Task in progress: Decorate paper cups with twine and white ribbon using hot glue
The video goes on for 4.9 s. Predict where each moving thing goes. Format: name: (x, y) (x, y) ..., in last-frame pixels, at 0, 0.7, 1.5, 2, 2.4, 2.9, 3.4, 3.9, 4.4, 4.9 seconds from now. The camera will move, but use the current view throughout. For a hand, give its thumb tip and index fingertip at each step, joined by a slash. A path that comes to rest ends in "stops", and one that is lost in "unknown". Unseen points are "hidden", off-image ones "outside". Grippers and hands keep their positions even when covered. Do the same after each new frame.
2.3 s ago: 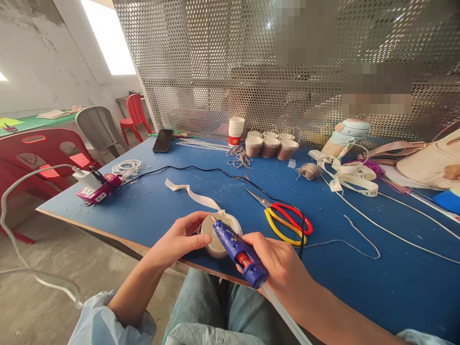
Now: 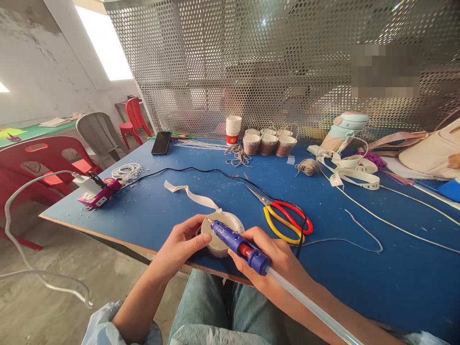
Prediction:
blue hot glue gun: (239, 245) (242, 243) (248, 244) (247, 246) (239, 251) (243, 246) (248, 237) (303, 214) (289, 199) (285, 188)
left hand: (212, 233)/(218, 219) (213, 234)/(219, 220) (214, 235)/(219, 219) (214, 235)/(220, 222) (214, 235)/(220, 222) (214, 235)/(219, 223) (214, 236)/(220, 222) (203, 216)/(209, 212) (207, 216)/(207, 206) (201, 216)/(205, 215)
right hand: (237, 249)/(239, 250) (235, 246)/(242, 252) (242, 248)/(248, 254) (245, 248)/(246, 253) (236, 255)/(241, 262) (244, 251)/(246, 256) (239, 243)/(246, 255) (285, 217)/(279, 228) (277, 201)/(272, 206) (275, 191)/(274, 197)

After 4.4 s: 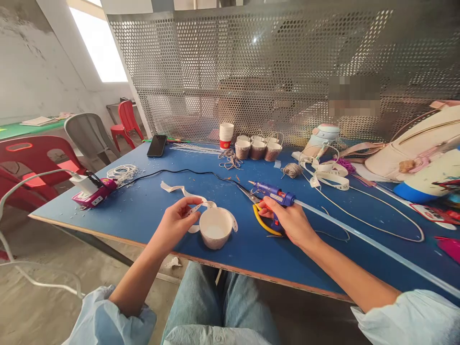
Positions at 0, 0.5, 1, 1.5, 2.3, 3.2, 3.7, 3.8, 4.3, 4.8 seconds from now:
blue hot glue gun: (275, 197) (272, 188) (245, 191) (243, 190) stops
white printed ribbon strip: (196, 198) (196, 200) (197, 199) (196, 200) (196, 199) (198, 203) (199, 210) stops
left hand: (203, 211)/(203, 204) (198, 211)/(201, 211) (195, 216)/(202, 212) (192, 219)/(200, 214) (193, 220)/(200, 214) (191, 206)/(194, 201) (201, 211)/(198, 200) stops
right hand: (264, 198)/(261, 204) (263, 190)/(263, 196) (240, 194)/(247, 201) (251, 205)/(251, 200) (216, 207)/(212, 211) (215, 205)/(213, 203) (212, 208)/(209, 204) (212, 210)/(209, 207) (211, 209)/(208, 213) (211, 211)/(209, 214)

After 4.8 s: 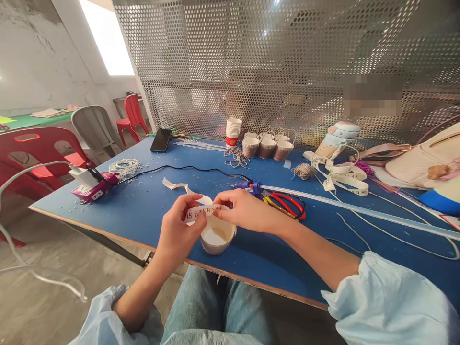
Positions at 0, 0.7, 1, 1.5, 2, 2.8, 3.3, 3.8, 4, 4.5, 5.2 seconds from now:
white printed ribbon strip: (203, 211) (203, 212) (204, 211) (204, 212) (203, 213) (205, 206) (204, 210) (181, 208) (180, 206) (182, 211) (196, 220)
left hand: (203, 213)/(202, 199) (203, 214)/(202, 200) (203, 215)/(203, 201) (203, 215)/(202, 200) (203, 217)/(201, 202) (206, 215)/(202, 201) (199, 203)/(201, 201) (220, 215)/(217, 206) (223, 213)/(217, 212) (227, 214)/(220, 213) (202, 214)/(198, 203)
right hand: (216, 213)/(213, 216) (213, 214)/(214, 217) (214, 215)/(212, 218) (213, 218)/(211, 220) (210, 218)/(212, 221) (219, 217)/(212, 219) (237, 188)/(231, 201) (241, 199)/(236, 215) (240, 202)/(237, 219) (244, 201)/(243, 227) (227, 203)/(236, 218)

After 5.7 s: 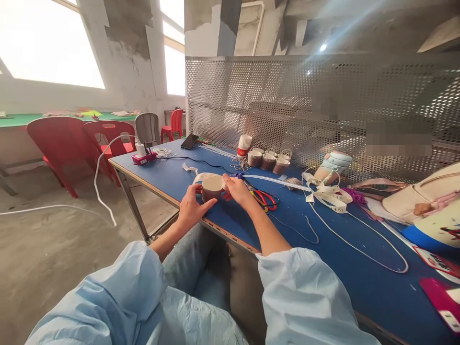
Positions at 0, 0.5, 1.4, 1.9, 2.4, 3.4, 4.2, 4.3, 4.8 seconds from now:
blue hot glue gun: (238, 176) (238, 176) (238, 176) (238, 180) (239, 181) (254, 176) (258, 173) (256, 173) (232, 178)
twine-wrapped paper cup: (212, 189) (214, 184) (220, 193) stops
white printed ribbon strip: (196, 173) (196, 173) (196, 173) (196, 173) (206, 180) (225, 176) (227, 180) (228, 179) (221, 175)
left hand: (213, 200)/(203, 188) (218, 196)/(210, 179) (222, 206)/(218, 186) (205, 182)/(212, 187) (209, 183)/(213, 182) (225, 176)/(233, 176) (235, 186)/(231, 181) (237, 185)/(231, 181) (222, 175)/(230, 176)
right hand: (221, 174)/(224, 189) (227, 172)/(225, 189) (246, 194)/(248, 198) (238, 187)/(240, 189) (236, 186)/(237, 187) (249, 181)/(251, 192) (258, 183)/(256, 186) (256, 184)/(254, 186) (232, 189)/(234, 190)

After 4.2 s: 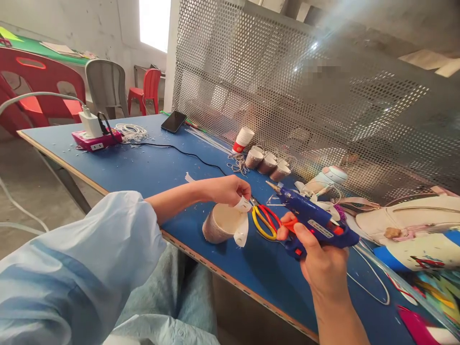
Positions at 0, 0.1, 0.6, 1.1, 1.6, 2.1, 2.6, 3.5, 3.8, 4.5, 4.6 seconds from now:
blue hot glue gun: (313, 220) (319, 227) (273, 227) (350, 193) (337, 203) (328, 211) (289, 218) (265, 206) (266, 206) (312, 241) (298, 241)
white printed ribbon strip: (242, 205) (242, 203) (230, 192) (220, 196) (216, 196) (216, 196) (217, 198) (226, 199) stops
left hand: (251, 214)/(244, 204) (253, 213)/(243, 203) (233, 193)/(240, 192) (221, 185)/(227, 185) (226, 180)/(232, 178) (228, 181)/(225, 179) (211, 203)/(230, 198) (234, 202)/(234, 205) (237, 202)/(236, 204) stops
right hand: (294, 223)/(286, 222) (295, 228)/(287, 225) (258, 231)/(255, 226) (328, 193)/(322, 197) (317, 201)/(306, 206) (308, 207)/(297, 212) (266, 217)/(265, 220) (246, 211)/(246, 208) (247, 211)/(247, 208) (279, 241)/(271, 248) (271, 246)/(267, 257)

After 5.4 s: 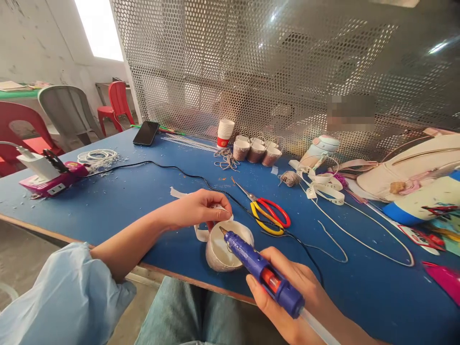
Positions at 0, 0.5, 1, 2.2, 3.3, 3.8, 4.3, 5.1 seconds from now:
blue hot glue gun: (260, 270) (254, 269) (255, 268) (253, 268) (253, 267) (253, 268) (256, 249) (255, 253)
right hand: (254, 273)/(258, 283) (253, 278)/(251, 283) (255, 273)/(256, 284) (260, 276)/(254, 284) (253, 274)/(253, 282) (251, 273)/(254, 281) (247, 260)/(263, 286) (244, 264)/(264, 293)

